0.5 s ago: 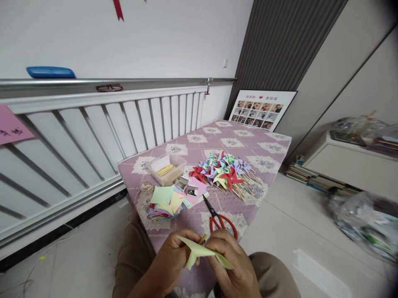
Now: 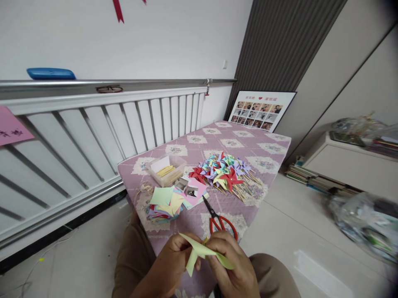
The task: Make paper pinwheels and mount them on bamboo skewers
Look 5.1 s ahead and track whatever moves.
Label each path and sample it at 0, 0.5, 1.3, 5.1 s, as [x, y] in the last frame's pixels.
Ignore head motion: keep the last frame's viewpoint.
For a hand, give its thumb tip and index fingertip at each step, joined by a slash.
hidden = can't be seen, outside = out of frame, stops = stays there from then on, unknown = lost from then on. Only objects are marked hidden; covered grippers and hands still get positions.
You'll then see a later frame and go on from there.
pale yellow paper pinwheel: [201, 250] [201, 250] [198, 248] [249, 170]
right hand: [210, 250]/[204, 252] [210, 251]/[204, 252] [207, 250]/[202, 255] [259, 194]/[255, 196]

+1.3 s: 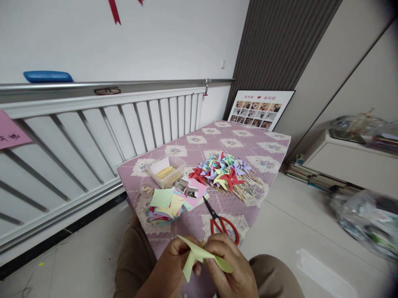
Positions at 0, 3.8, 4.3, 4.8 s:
pale yellow paper pinwheel: [198, 253] [249, 170] [246, 171] [246, 171]
right hand: [208, 254]/[203, 259] [260, 194]/[256, 196] unknown

